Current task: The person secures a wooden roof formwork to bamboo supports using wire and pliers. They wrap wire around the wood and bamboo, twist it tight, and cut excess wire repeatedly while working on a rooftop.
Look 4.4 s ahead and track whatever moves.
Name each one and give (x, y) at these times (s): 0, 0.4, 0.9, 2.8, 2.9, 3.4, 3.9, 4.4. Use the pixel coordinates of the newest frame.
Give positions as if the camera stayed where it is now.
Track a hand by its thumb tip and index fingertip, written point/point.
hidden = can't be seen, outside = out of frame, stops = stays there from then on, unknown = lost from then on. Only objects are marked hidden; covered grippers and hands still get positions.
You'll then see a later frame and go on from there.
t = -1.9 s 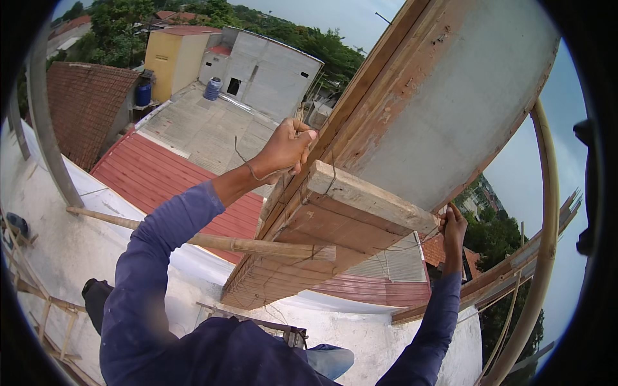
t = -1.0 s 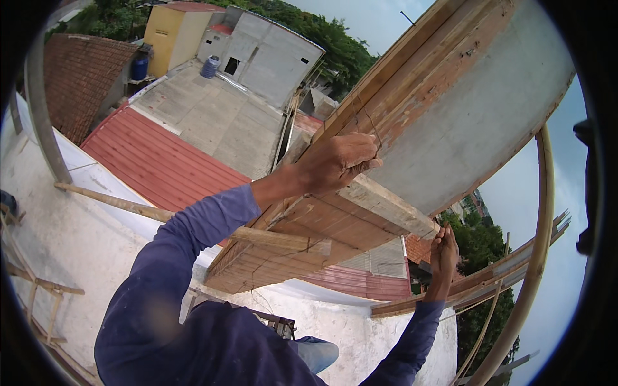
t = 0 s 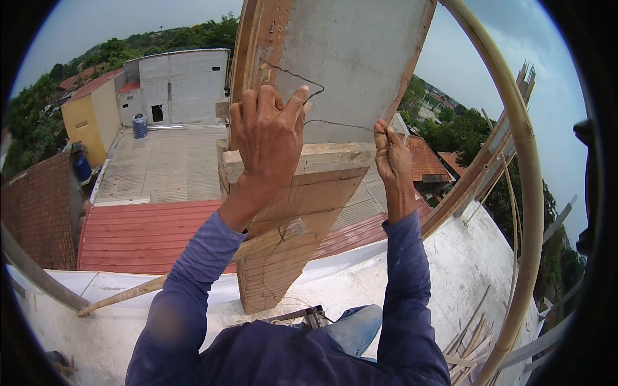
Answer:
thin dark tie wire: (323, 122) (226, 63) (181, 103) hidden hidden hidden (379, 222) (394, 148)
left hand: (305, 111)/(305, 94) (242, 85)/(235, 116) (115, 108)/(127, 137) (241, 159)/(245, 152) (243, 159)/(247, 152) (264, 157)/(264, 150) (280, 143)/(266, 137) (235, 118)/(219, 102)
right hand: (393, 128)/(381, 124) (390, 146)/(382, 137) (412, 146)/(407, 144) (369, 139)/(376, 134) (370, 139)/(376, 134) (385, 144)/(384, 139) (407, 152)/(397, 142) (405, 160)/(393, 149)

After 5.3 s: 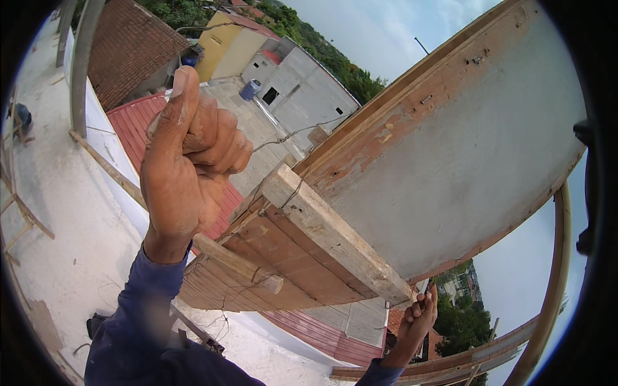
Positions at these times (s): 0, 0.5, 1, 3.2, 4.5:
thin dark tie wire: (285, 138) (268, 145) (250, 94) (448, 155) (410, 209)
left hand: (165, 84)/(181, 154) (151, 88)/(168, 145) (60, 45)/(69, 65) unknown
right hand: (432, 297)/(435, 283) (443, 277)/(438, 273) (445, 258)/(440, 260) (438, 295)/(433, 283) (422, 308)/(424, 296)

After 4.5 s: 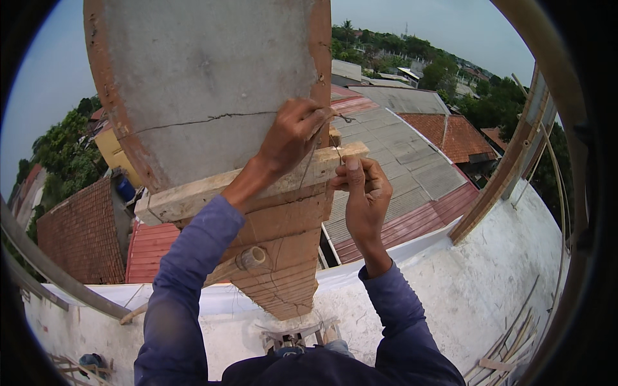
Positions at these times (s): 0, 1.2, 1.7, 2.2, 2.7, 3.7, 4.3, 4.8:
thin dark tie wire: (217, 117) (235, 113) (314, 100) (270, 99) (325, 96) (333, 105) (322, 113) (300, 120)
left hand: (320, 126)/(329, 113) (327, 148)/(331, 127) (274, 73)/(299, 99) (177, 47)/(204, 64) (278, 45)/(265, 100) (310, 32)/(284, 75) (364, 29)/(343, 43) (392, 76)/(371, 78)
right hand: (347, 158)/(349, 141) (381, 63)/(365, 75) (367, 53)/(351, 75) (351, 40)/(337, 65) (369, 60)/(356, 86) (365, 68)/(350, 97) (314, 139)/(317, 138) (358, 101)/(340, 107)

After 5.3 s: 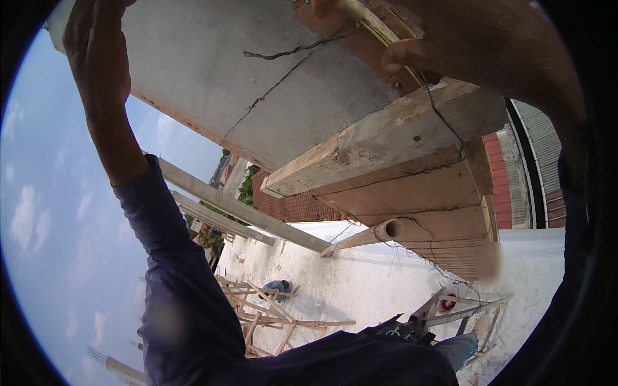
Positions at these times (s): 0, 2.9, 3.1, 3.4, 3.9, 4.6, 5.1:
thin dark tie wire: (261, 98) hidden hidden hidden hidden (323, 52) (328, 69)
dark metal pincer pliers: hidden (423, 336) (426, 343) (425, 341) (437, 335) (547, 265) hidden
left hand: outside (355, 248)/(349, 234) (403, 319)/(409, 303) (409, 334)/(415, 313) (412, 333)/(420, 306) (420, 295)/(415, 278) (348, 99)/(309, 75)
right hand: (307, 85)/(314, 79) (426, 340)/(433, 340) (425, 347)/(431, 345) (426, 352)/(429, 350) (428, 345)/(434, 344) (497, 310)/(529, 251) (578, 217)/(558, 55)

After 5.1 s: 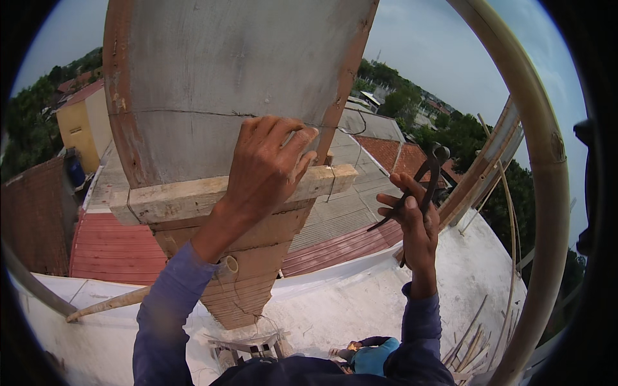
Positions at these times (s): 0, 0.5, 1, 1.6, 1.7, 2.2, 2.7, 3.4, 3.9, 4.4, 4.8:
thin dark tie wire: (232, 115) (231, 117) (226, 116) (233, 115) (234, 115) (234, 107) (240, 104) stops
dark metal pincer pliers: (428, 178) (380, 143) (362, 134) (361, 133) (362, 131) (363, 120) (368, 124) (362, 121) stops
left hand: (306, 156)/(312, 135) (314, 127)/(316, 127) (315, 126)/(317, 126) (320, 129)/(318, 125) (320, 129)/(319, 125) (321, 124)/(321, 118) (321, 124)/(322, 115) (385, 157)/(403, 125) (391, 149)/(404, 115) (396, 146)/(413, 111) (390, 127)/(396, 105)
right hand: (412, 199)/(402, 175) (402, 160)/(385, 129) (379, 152)/(373, 134) (374, 145)/(384, 140) (373, 140)/(384, 136) (384, 124)/(393, 122) (372, 133)/(397, 147) (396, 141)/(396, 126) (393, 137)/(399, 157) (402, 153)/(398, 153) (402, 137)/(403, 139)

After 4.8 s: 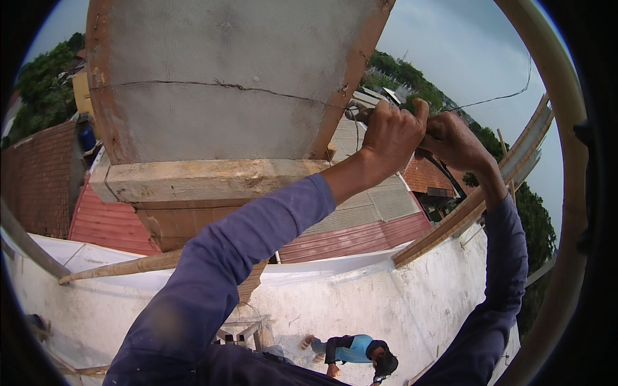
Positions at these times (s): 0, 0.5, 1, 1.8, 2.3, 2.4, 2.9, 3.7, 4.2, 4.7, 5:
dark metal pincer pliers: (367, 117) (367, 114) (374, 120) (380, 105) (382, 105) (383, 107) (379, 120) (375, 132) (360, 145) (344, 143) (346, 142)
left hand: (404, 127)/(414, 103) (403, 128)/(405, 104) (412, 146)/(426, 114) (421, 101)/(423, 97) (421, 101)/(421, 97) (423, 108)/(422, 99) (427, 134)/(423, 134) (408, 174)/(410, 158) (375, 194)/(378, 187) (364, 202)/(360, 195) (352, 194)/(352, 190)
right hand: (415, 140)/(416, 143) (420, 149)/(424, 121) (425, 147)/(432, 153) (442, 83)/(438, 69) (436, 87)/(432, 78) (443, 105)/(442, 100) (440, 167)/(442, 137) (407, 217)/(413, 206) (352, 227)/(358, 223) (321, 227)/(329, 220) (324, 227)/(340, 226)

